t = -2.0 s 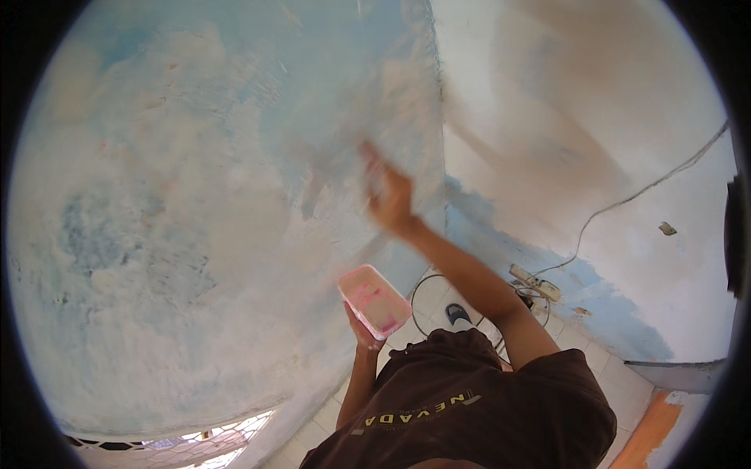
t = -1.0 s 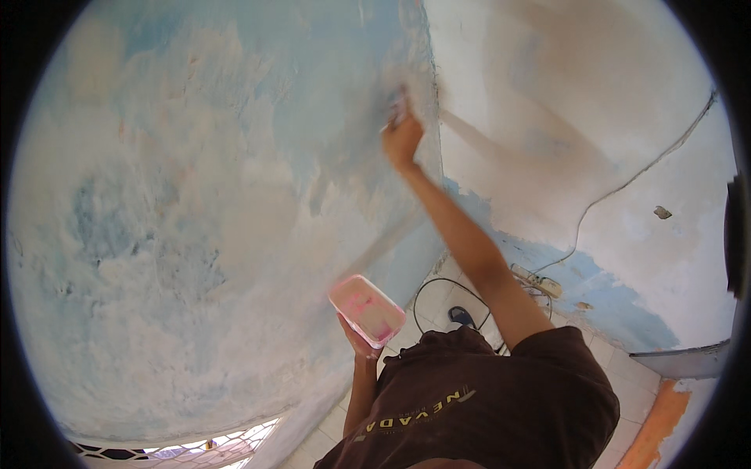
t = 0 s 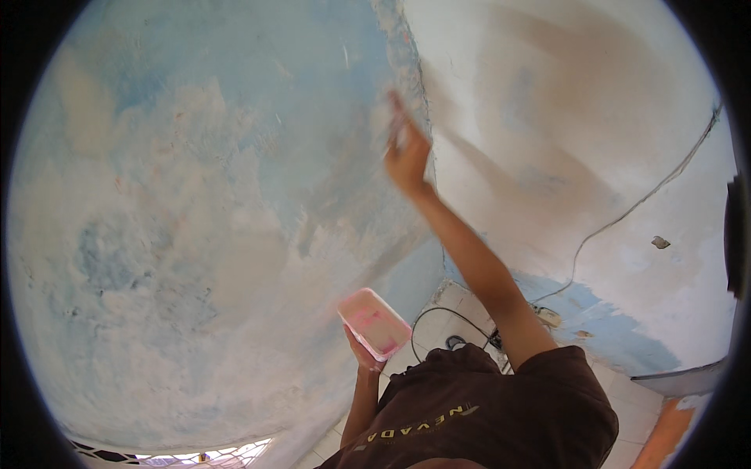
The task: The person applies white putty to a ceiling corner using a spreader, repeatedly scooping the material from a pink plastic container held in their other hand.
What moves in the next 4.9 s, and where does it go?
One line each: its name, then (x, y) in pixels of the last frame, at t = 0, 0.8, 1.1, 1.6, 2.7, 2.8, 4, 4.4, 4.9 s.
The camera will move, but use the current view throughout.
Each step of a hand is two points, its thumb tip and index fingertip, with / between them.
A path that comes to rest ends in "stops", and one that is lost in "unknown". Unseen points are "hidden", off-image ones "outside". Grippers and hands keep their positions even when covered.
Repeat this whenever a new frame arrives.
pink plastic putty container: (374, 324) (378, 330) (370, 338) (352, 369) (342, 371) (344, 371) (350, 369) (349, 369) (344, 370)
red plastic putty spreader: (397, 115) (425, 124) (320, 230) (451, 151) (362, 365) (360, 368) (345, 375) (350, 375) (344, 380)
left hand: (346, 323)/(368, 307) (348, 332)/(369, 314) (340, 341)/(360, 323) (326, 368)/(345, 351) (308, 375)/(331, 348) (309, 376)/(332, 348) (323, 380)/(339, 351) stops
right hand: (397, 127)/(394, 96) (420, 142)/(421, 115) (329, 257)/(319, 229) (452, 161)/(460, 142) (370, 363)/(372, 352) (368, 365)/(369, 354) (353, 379)/(338, 362) (359, 379)/(344, 362) (352, 382)/(342, 367)

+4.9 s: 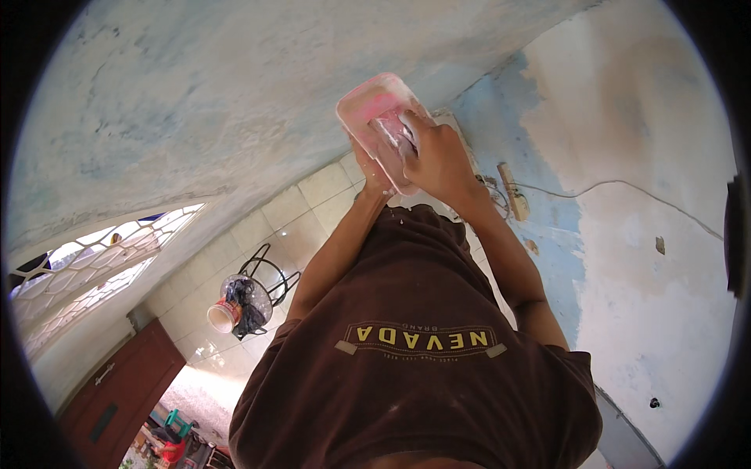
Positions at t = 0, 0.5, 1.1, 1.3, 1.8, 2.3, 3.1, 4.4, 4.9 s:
pink plastic putty container: (383, 127) (391, 124) (459, 119) (438, 105) (421, 97) (433, 96) (444, 90) (456, 87) (460, 87)
red plastic putty spreader: (397, 135) (449, 108) (556, 91) (634, 26) hidden hidden hidden hidden hidden
left hand: (352, 128)/(381, 102) (366, 118)/(403, 99) (423, 103)/(452, 91) (410, 97)/(439, 85) (390, 88)/(419, 76) (403, 84)/(431, 77) (417, 75)/(444, 71) (431, 72)/(458, 69) (433, 70)/(460, 67)
right hand: (406, 142)/(404, 116) (475, 119)/(479, 110) (574, 109)/(567, 93) (641, 42)/(641, 32) unknown

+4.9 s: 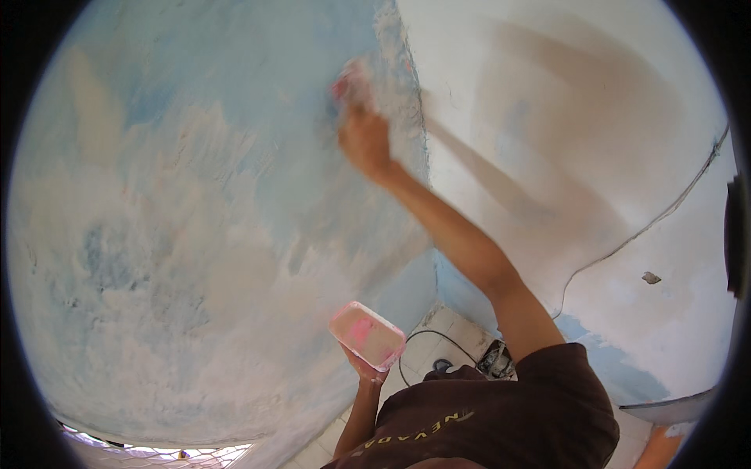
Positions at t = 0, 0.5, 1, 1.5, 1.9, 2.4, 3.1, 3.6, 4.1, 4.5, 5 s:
pink plastic putty container: (367, 335) (376, 325) (387, 314) (386, 313) (378, 320) (374, 315) (366, 321) (368, 321) stops
red plastic putty spreader: (353, 88) (372, 127) (376, 131) (390, 133) (396, 120) (373, 204) (390, 200) (334, 177) (310, 151) (337, 165) (367, 160)
left hand: (340, 336)/(360, 320) (351, 327)/(371, 311) (363, 317)/(381, 301) (362, 317)/(381, 298) (355, 323)/(371, 305) (345, 321)/(363, 300) (332, 328)/(348, 305) (337, 328)/(354, 307) (337, 324)/(356, 304) (343, 327)/(362, 308) (342, 328)/(361, 310)
right hand: (350, 125)/(350, 98) (364, 162)/(368, 129) (364, 163)/(367, 141) (380, 146)/(389, 123) (386, 144)/(392, 109) (389, 210)/(383, 210) (399, 216)/(397, 197) (345, 194)/(339, 160) (319, 166)/(310, 131) (350, 188)/(344, 158) (359, 167)/(363, 161)

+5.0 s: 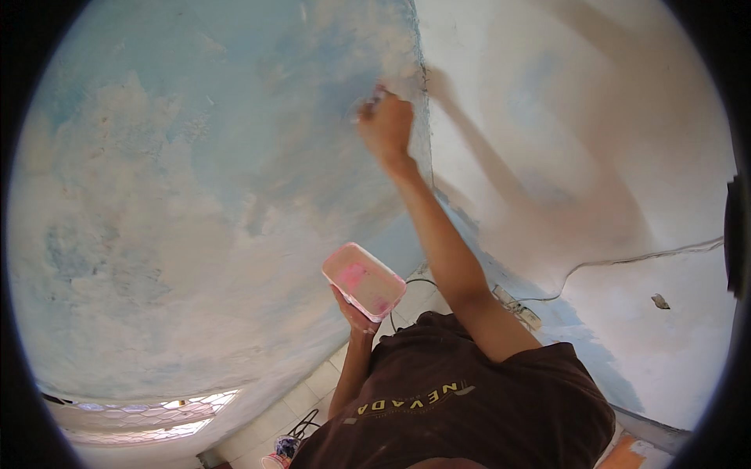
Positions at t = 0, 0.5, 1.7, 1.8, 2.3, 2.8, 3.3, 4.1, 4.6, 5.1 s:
pink plastic putty container: (364, 281) (360, 302) (299, 336) (302, 335) (309, 336) (305, 339) (339, 328) (358, 325) (351, 323) (355, 317)
red plastic putty spreader: (373, 102) (470, 113) (296, 315) (311, 333) (316, 338) (301, 352) (356, 327) (478, 50) (443, 91) (321, 133)
left hand: (334, 282)/(357, 262) (325, 303)/(350, 284) (272, 336)/(295, 317) (271, 334)/(295, 313) (281, 342)/(303, 317) (286, 341)/(299, 322) (313, 325)/(331, 305) (332, 329)/(348, 310) (327, 327)/(346, 309) (333, 320)/(350, 303)
right hand: (363, 110)/(369, 103) (453, 126)/(465, 107) (301, 319)/(302, 303) (318, 333)/(321, 319) (323, 348)/(318, 328) (305, 351)/(306, 340) (367, 326)/(364, 312) (473, 68)/(492, 42) (428, 104)/(439, 72) (345, 155)/(338, 113)

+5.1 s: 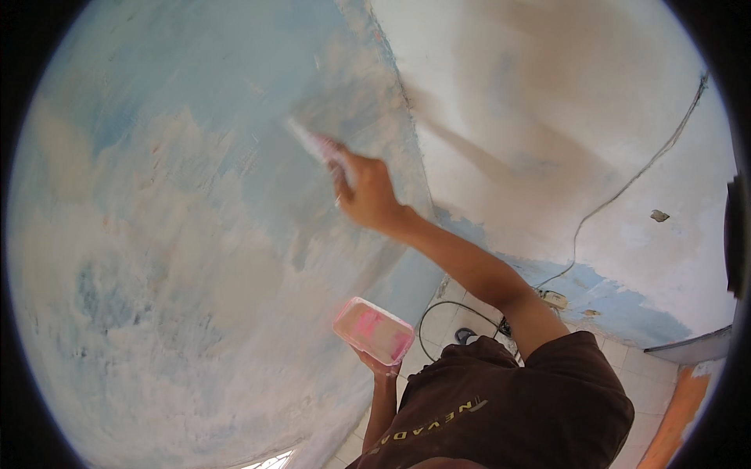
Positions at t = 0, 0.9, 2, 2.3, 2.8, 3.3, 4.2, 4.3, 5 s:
pink plastic putty container: (373, 331) (388, 321) (373, 335) (372, 334) (373, 337) stops
red plastic putty spreader: (318, 145) (365, 19) outside (262, 95) (316, 47) (412, 74) (417, 88) (415, 89) (389, 124)
left hand: (352, 338)/(366, 319) (361, 328)/(374, 309) (348, 344)/(361, 323) (347, 343)/(360, 322) (348, 346)/(361, 326) stops
right hand: (339, 162)/(329, 126) (359, 40)/(356, 15) (370, 13)/outside (298, 93)/(273, 72) (315, 70)/(303, 37) (410, 87)/(414, 62) (425, 103)/(427, 84) (423, 103)/(425, 84) (393, 145)/(392, 120)

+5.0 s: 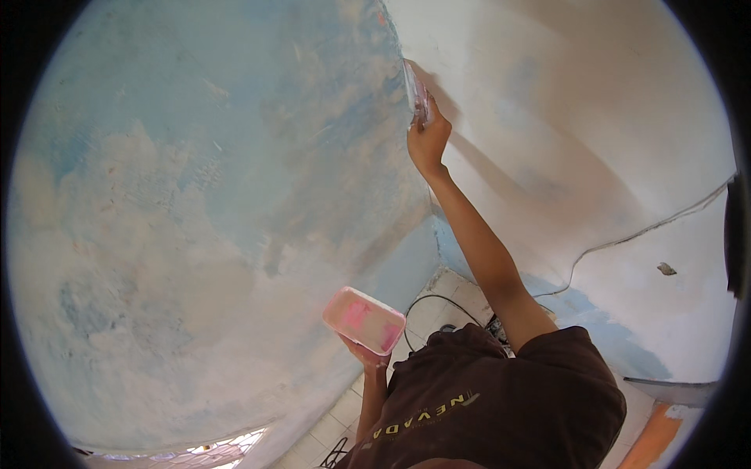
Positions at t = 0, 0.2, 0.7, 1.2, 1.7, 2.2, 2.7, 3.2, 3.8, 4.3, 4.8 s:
red plastic putty spreader: (417, 91) (352, 149) (393, 126) (365, 175) (469, 104) (410, 177) (386, 175) (326, 218) (357, 202) (341, 190) (349, 191)
right hand: (417, 116)/(421, 88) (354, 163)/(347, 127) (400, 146)/(399, 125) (377, 199)/(371, 164) (457, 125)/(459, 100) (404, 189)/(404, 159) (390, 201)/(381, 167) (343, 242)/(327, 214) (377, 222)/(367, 193) (372, 219)/(342, 201) (358, 212)/(345, 183)

